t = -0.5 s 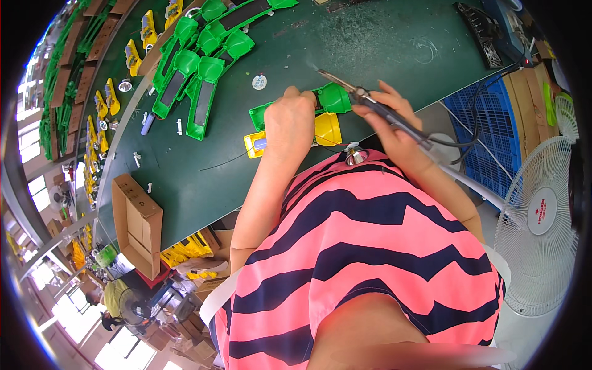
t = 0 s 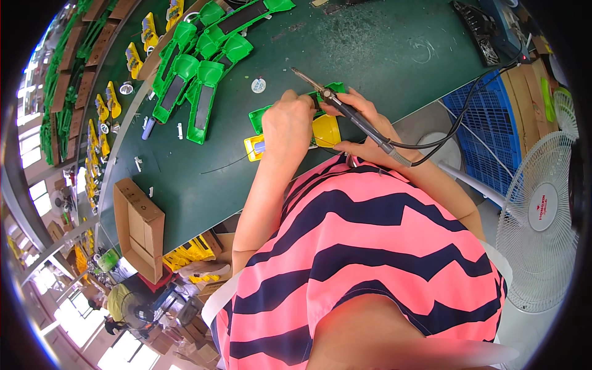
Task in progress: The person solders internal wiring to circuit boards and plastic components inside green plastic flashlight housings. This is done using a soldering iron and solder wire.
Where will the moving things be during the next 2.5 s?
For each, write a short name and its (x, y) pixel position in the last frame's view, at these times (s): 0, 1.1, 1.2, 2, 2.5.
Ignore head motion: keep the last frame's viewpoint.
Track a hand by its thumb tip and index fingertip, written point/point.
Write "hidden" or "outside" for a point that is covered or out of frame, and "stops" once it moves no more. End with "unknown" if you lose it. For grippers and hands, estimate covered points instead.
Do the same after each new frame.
soldering iron: (356, 117) (392, 122) (391, 122) (391, 114) (390, 115)
green flashlight housing: (313, 102) (298, 87) stops
yellow flashlight housing with circuit board: (315, 133) (310, 114) (310, 114) (307, 112) (305, 111)
left hand: (310, 110)/(309, 106) (303, 124)/(299, 123) (303, 124)/(299, 123) (299, 120)/(295, 119) (295, 118)/(292, 114)
right hand: (339, 146)/(340, 98) (370, 124)/(374, 115) (370, 124)/(373, 115) (374, 118)/(377, 104) (370, 117)/(372, 106)

